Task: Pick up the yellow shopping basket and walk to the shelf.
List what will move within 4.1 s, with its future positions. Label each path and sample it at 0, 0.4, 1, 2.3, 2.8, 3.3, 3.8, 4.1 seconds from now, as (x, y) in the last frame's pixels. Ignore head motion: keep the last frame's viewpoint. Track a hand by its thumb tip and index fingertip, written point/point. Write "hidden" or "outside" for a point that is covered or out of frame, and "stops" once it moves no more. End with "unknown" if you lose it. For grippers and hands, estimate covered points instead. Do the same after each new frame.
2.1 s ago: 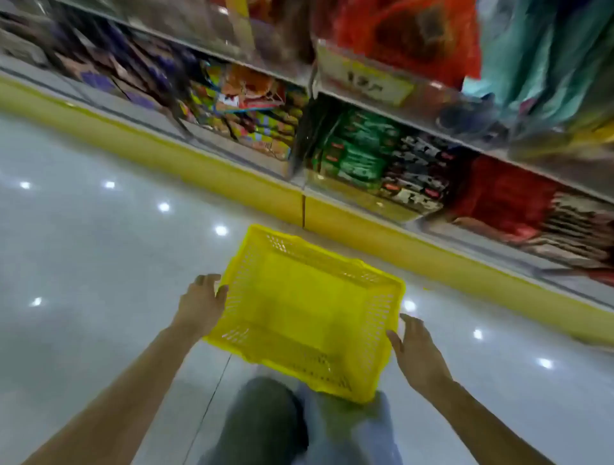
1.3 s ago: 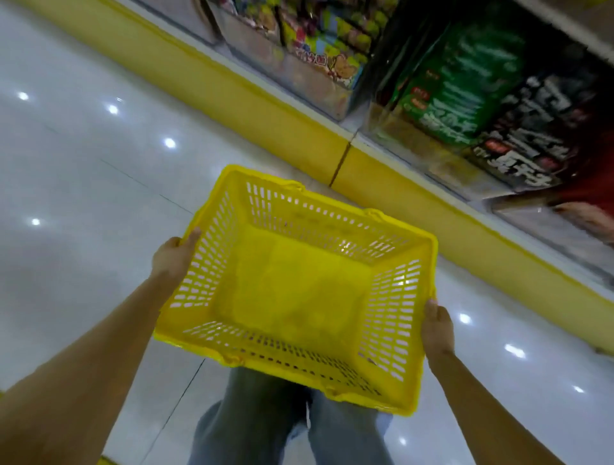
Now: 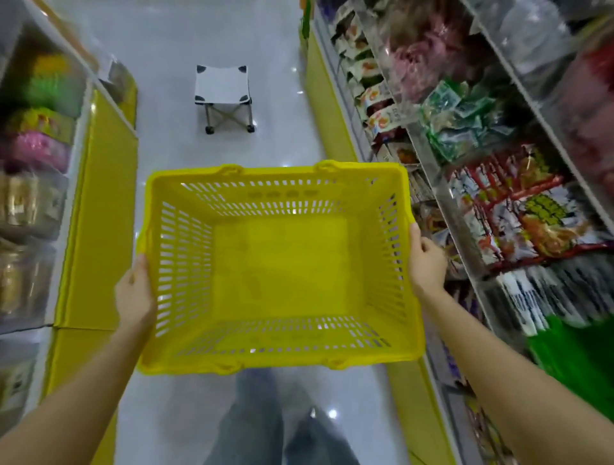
yellow shopping basket: (281, 268) (221, 144) (186, 8) outside outside (280, 5) (282, 38) (281, 63)
left hand: (139, 256)/(155, 274) (94, 120)/(109, 145) outside/(96, 9) outside outside outside outside/(272, 8) (274, 25)/(271, 34)
right hand: (414, 224)/(415, 255) (340, 109)/(337, 143) outside outside outside (308, 10)/(298, 25) (303, 45)/(295, 54) (302, 69)/(297, 79)

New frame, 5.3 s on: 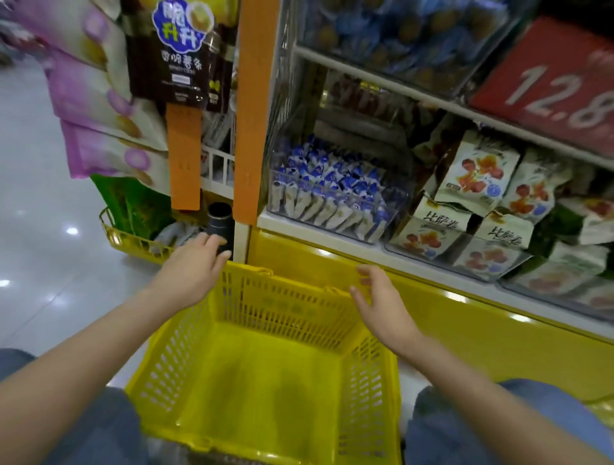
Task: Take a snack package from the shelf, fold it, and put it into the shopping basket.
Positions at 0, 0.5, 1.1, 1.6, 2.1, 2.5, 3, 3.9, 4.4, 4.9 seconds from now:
blue and white cookie packet: hidden hidden (299, 133) (290, 248) (285, 283) (306, 245) (288, 266) (287, 265) (281, 255) (298, 261)
left hand: (227, 249)/(222, 239) (287, 196)/(294, 170) (288, 192)/(290, 189) (292, 249)/(289, 243) (290, 252)/(288, 261) (296, 258)/(293, 253) (277, 246)/(281, 253) (288, 238)/(289, 247) (279, 246)/(282, 238) (300, 263)/(297, 245)
right hand: (349, 285)/(354, 266) (287, 160)/(287, 158) (317, 111)/(312, 115) (308, 227)/(301, 234) (287, 260)/(289, 271) (326, 236)/(321, 242) (298, 267)/(305, 247) (288, 264)/(293, 253) (294, 270)/(286, 248) (307, 252)/(304, 254)

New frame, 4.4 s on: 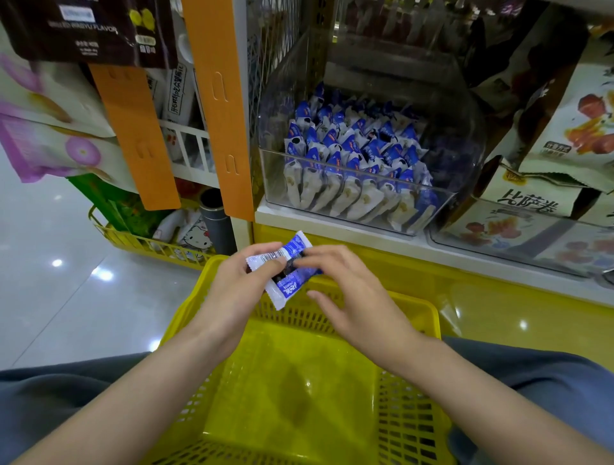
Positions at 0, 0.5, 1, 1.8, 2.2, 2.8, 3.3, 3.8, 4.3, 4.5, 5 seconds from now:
blue and white cookie packet: (285, 269) (311, 276) (306, 285) (301, 298) (310, 289) (311, 282) (297, 251) (240, 206) (237, 207) (236, 211) (249, 216)
blue and white cookie packet: hidden hidden hidden hidden hidden hidden hidden hidden hidden (305, 94) (279, 246)
left hand: (283, 256)/(286, 243) (313, 282)/(306, 255) (310, 286)/(300, 272) (291, 269)/(285, 289) (295, 285)/(304, 262) (321, 274)/(317, 266) (278, 230)/(298, 240) (242, 204)/(248, 199) (239, 201)/(243, 198) (238, 203)/(242, 198) (290, 227)/(310, 209)
right hand: (305, 291)/(292, 261) (323, 260)/(318, 262) (315, 285)/(294, 271) (289, 302)/(288, 272) (304, 291)/(305, 259) (287, 303)/(311, 262) (313, 266)/(312, 251) (290, 124)/(293, 118) (297, 124)/(301, 132) (324, 60)/(321, 71) (285, 209)/(284, 217)

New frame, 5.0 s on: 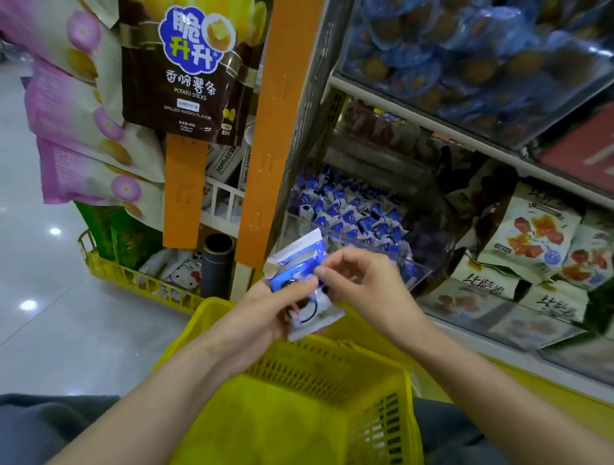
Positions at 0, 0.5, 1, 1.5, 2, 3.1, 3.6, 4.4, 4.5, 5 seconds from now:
blue and white cookie packet: (288, 268) (321, 212) (304, 207) (295, 231) stops
blue and white cookie packet: (307, 295) (270, 258) (249, 246) (273, 267) (312, 322) (308, 317) (313, 336) (311, 298) (307, 294) (318, 304)
left hand: (322, 282)/(332, 269) (279, 246)/(285, 235) (254, 229)/(255, 216) (272, 247)/(278, 245) (318, 308)/(315, 296) (299, 292)/(304, 297) (315, 302)/(319, 310) (308, 284)/(319, 294) (303, 289)/(311, 287) (322, 318)/(315, 289)
right hand: (314, 267)/(314, 273) (330, 202)/(335, 214) (296, 206)/(308, 194) (313, 186)/(310, 185) (317, 280)/(316, 294) (307, 345)/(310, 320) (318, 304)/(323, 316) (318, 316)/(316, 311) (313, 316)/(312, 305) (323, 303)/(317, 304)

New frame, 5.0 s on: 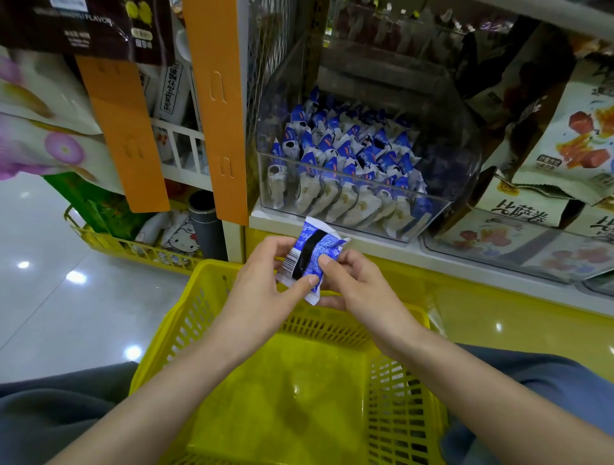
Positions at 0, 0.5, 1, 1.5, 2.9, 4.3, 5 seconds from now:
blue and white cookie packet: (311, 259) (310, 273) (307, 276) (298, 278) (269, 224) (236, 175) (302, 139)
blue and white cookie packet: hidden hidden hidden hidden hidden (243, 233) (226, 213)
left hand: (316, 274)/(304, 242) (298, 269)/(301, 247) (299, 264)/(287, 263) (283, 248)/(278, 278) (272, 231)/(272, 221) (260, 211)/(276, 195) (228, 187)/(241, 182)
right hand: (317, 257)/(311, 259) (298, 274)/(307, 262) (293, 282)/(298, 260) (282, 284)/(289, 257) (325, 174)/(319, 162) (272, 196)/(271, 189) (310, 128)/(321, 136)

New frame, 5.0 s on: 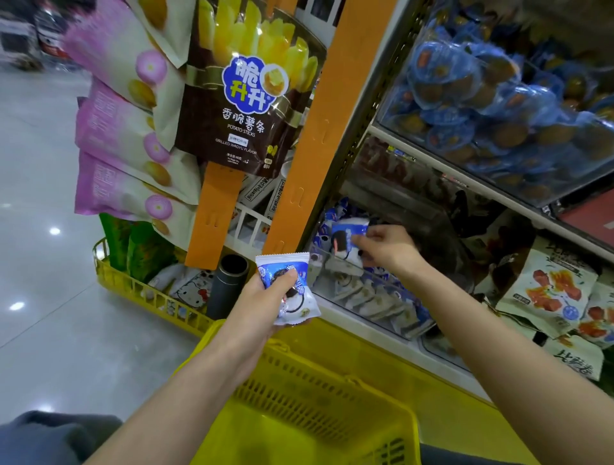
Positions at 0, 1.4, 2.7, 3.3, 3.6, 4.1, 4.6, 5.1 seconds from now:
blue and white cookie packet: (347, 244) (334, 271) stops
blue and white cookie packet: (288, 289) (327, 360) (331, 377) (333, 327) (324, 326) (336, 346) (333, 349) (325, 354)
left hand: (297, 271)/(302, 267) (329, 324)/(327, 338) (332, 342)/(332, 358) (317, 311)/(337, 330) (323, 324)/(327, 314) (340, 353)/(340, 321) (333, 337)/(330, 330) (316, 337)/(317, 336)
right hand: (350, 235)/(356, 241) (332, 329)/(332, 337) (330, 351)/(331, 350) (346, 340)/(341, 338) (343, 338)/(343, 320) (339, 340)/(334, 333) (326, 355)/(337, 342) (319, 360)/(333, 345)

